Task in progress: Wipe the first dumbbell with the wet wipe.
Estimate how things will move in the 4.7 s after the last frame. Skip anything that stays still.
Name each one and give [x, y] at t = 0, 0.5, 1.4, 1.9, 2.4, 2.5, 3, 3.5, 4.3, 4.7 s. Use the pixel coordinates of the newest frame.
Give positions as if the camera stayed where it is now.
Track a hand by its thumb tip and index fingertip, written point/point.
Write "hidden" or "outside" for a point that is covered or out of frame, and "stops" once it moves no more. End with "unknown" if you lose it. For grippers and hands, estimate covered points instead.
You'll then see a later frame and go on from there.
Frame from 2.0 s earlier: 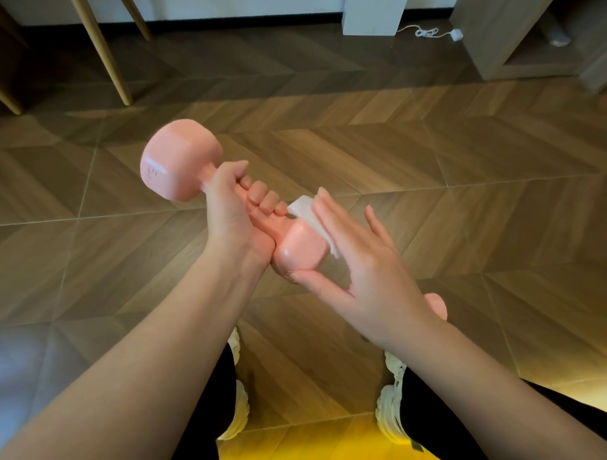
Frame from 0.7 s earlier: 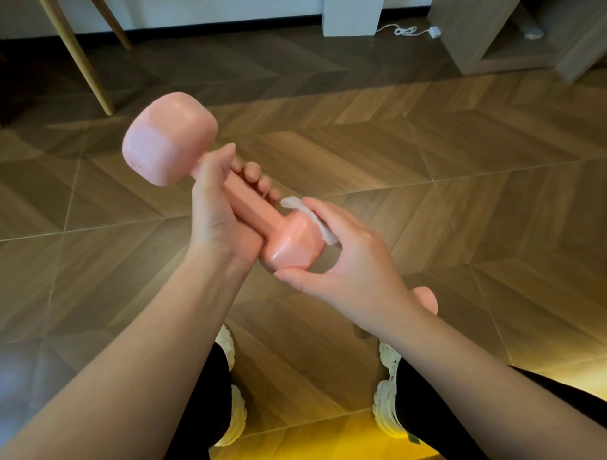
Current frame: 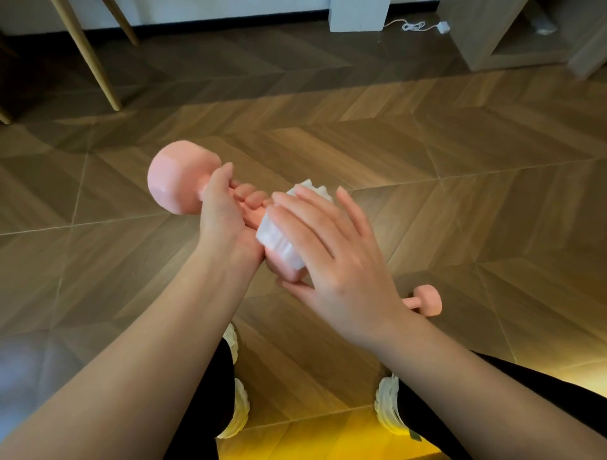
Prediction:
pink dumbbell: [237, 207] [226, 204] [227, 205] [227, 202] [234, 199] [243, 200] [225, 199] [234, 203] [243, 191] [256, 192]
white wet wipe: [287, 228] [289, 232] [293, 226] [307, 216] [316, 213] [314, 218] [286, 237] [302, 228] [306, 232] [312, 239]
left hand: [237, 160]/[234, 187] [234, 162]/[224, 182] [233, 164]/[222, 184] [232, 162]/[221, 184] [236, 164]/[231, 183] [245, 164]/[242, 183] [233, 159]/[227, 180] [243, 164]/[237, 183] [263, 153]/[252, 178] [284, 158]/[267, 186]
right hand: [281, 267]/[280, 205] [275, 272]/[285, 208] [277, 270]/[292, 202] [275, 275]/[293, 195] [279, 273]/[303, 198] [289, 261]/[310, 197] [271, 276]/[286, 209] [272, 274]/[302, 195] [273, 281]/[297, 208] [269, 295]/[286, 222]

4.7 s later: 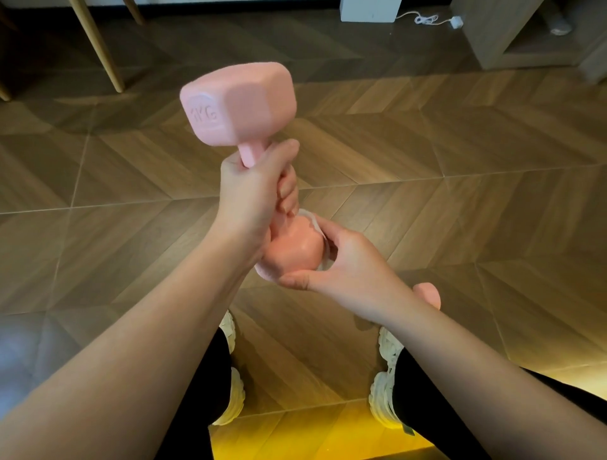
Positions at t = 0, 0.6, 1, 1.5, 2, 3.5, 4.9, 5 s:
pink dumbbell: [266, 180] [271, 180] [279, 188] [274, 180] [279, 181] [269, 185] [267, 187] [273, 192]
white wet wipe: [319, 230] [321, 232] [324, 238] [319, 224] [327, 230] [317, 223] [310, 217] [319, 215]
left hand: [295, 146]/[278, 174] [304, 154]/[280, 177] [316, 164]/[290, 184] [304, 149]/[276, 175] [311, 147]/[293, 172] [296, 148]/[276, 167] [285, 140]/[274, 155] [287, 154]/[279, 165]
right hand: [274, 286]/[293, 213] [280, 285]/[292, 225] [284, 292]/[289, 240] [296, 293]/[286, 242] [293, 288]/[290, 242] [283, 276]/[301, 225] [294, 271]/[294, 249] [289, 265]/[306, 241]

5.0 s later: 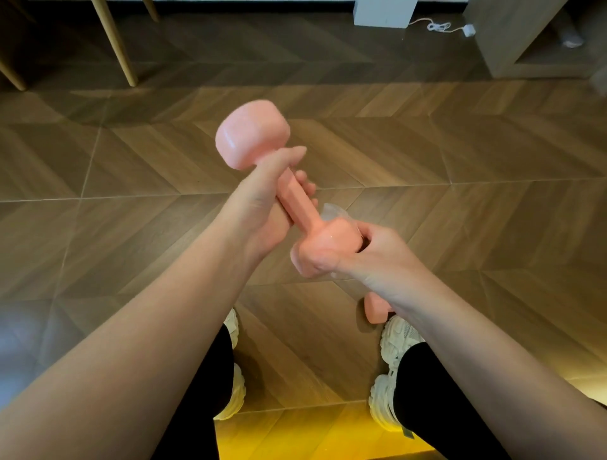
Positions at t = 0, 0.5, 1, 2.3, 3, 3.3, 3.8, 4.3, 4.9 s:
pink dumbbell: [290, 190] [270, 185] [277, 182] [291, 189] [288, 194] [301, 205] [298, 200] [287, 193] [295, 198]
white wet wipe: [335, 214] [336, 221] [316, 213] [326, 237] [334, 235] [328, 249] [330, 246] [327, 245] [319, 245]
left hand: [306, 153]/[297, 164] [284, 142]/[270, 161] [298, 136]/[278, 160] [323, 153]/[298, 170] [320, 159]/[304, 166] [339, 172]/[321, 180] [326, 174]/[313, 177] [313, 158]/[301, 173] [327, 172]/[305, 182]
right hand: [304, 262]/[320, 239] [309, 260]/[321, 218] [305, 278]/[303, 235] [309, 287]/[303, 234] [325, 268]/[329, 236] [311, 286]/[316, 247] [305, 278]/[324, 246] [292, 283]/[319, 239] [304, 288]/[303, 243]

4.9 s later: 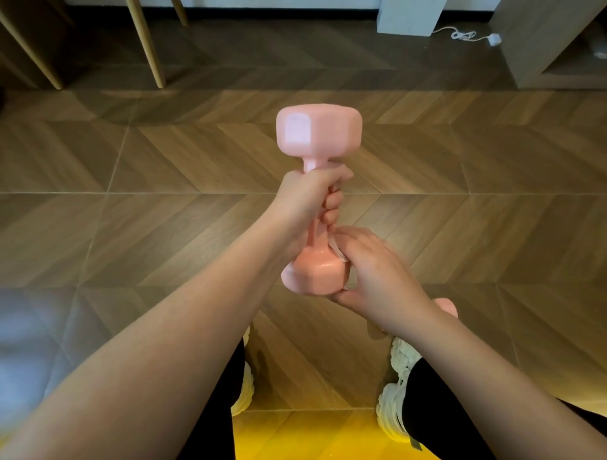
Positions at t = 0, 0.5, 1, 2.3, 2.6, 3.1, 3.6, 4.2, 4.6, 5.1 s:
pink dumbbell: [317, 202] [318, 191] [330, 192] [311, 203] [316, 203] [323, 192] [320, 196] [317, 203] [317, 194] [316, 202]
white wet wipe: [337, 248] [351, 242] [356, 247] [348, 248] [346, 245] [354, 242] [350, 244] [343, 247] [352, 240] [355, 247]
left hand: [348, 178]/[327, 187] [354, 165]/[336, 178] [359, 172]/[347, 176] [336, 178]/[321, 188] [343, 176]/[326, 187] [350, 152]/[343, 182] [342, 165]/[338, 174] [346, 161]/[331, 182] [349, 165]/[334, 175] [346, 172]/[329, 183]
right hand: [320, 290]/[321, 246] [323, 279]/[347, 247] [329, 274]/[346, 240] [326, 285]/[333, 249] [329, 289]/[331, 255] [328, 274]/[345, 245] [332, 276]/[344, 246] [326, 290]/[331, 253] [324, 278]/[340, 243] [329, 283]/[340, 237]

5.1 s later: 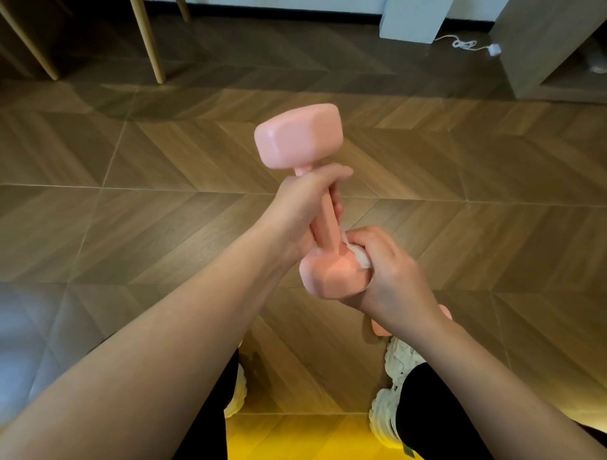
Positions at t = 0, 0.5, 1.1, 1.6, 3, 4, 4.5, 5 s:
pink dumbbell: [320, 206] [321, 201] [320, 199] [328, 206] [340, 245] [331, 245] stops
white wet wipe: [357, 252] [352, 250] [355, 245] [349, 249] [406, 181] [402, 199] [407, 186] [404, 184]
left hand: [351, 176]/[334, 188] [354, 172]/[338, 183] [347, 181]/[334, 183] [362, 178]/[340, 191] [400, 233]/[379, 236] [391, 224]/[370, 233] [394, 223]/[370, 231] [406, 235]/[375, 234]
right hand: [330, 288]/[342, 242] [328, 288]/[336, 244] [341, 278]/[341, 241] [335, 293]/[328, 260] [417, 202]/[387, 185] [428, 211]/[389, 194] [423, 205]/[384, 203] [431, 196]/[382, 198]

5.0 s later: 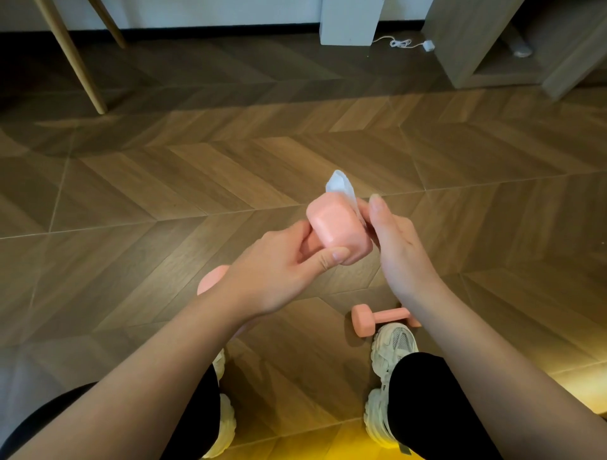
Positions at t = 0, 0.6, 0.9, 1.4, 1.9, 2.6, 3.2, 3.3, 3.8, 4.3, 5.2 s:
pink dumbbell: [282, 264] [275, 278] [278, 276] [276, 282] [284, 282] [285, 260] [279, 259] [281, 265] [274, 270] [271, 264] [262, 264]
white wet wipe: [344, 193] [338, 224] [338, 206] [337, 233] [353, 224] [354, 217] [349, 203] [345, 202] [337, 228] [346, 228] [335, 239]
left hand: [348, 245]/[327, 245] [332, 231]/[313, 257] [336, 234]/[316, 259] [320, 218]/[311, 256] [322, 215]/[319, 254] [326, 208]/[313, 237] [335, 245]/[321, 249] [340, 257]/[320, 256] [342, 244]/[312, 258] [325, 222]/[307, 245] [292, 268]/[297, 255]
right hand: [370, 201]/[327, 208] [371, 210]/[329, 205] [367, 207]/[327, 200] [370, 222]/[333, 211] [374, 217]/[338, 208] [381, 209]/[342, 197] [377, 213]/[339, 204] [378, 213]/[339, 204] [366, 228]/[334, 206] [366, 224]/[333, 211] [311, 279]/[309, 248]

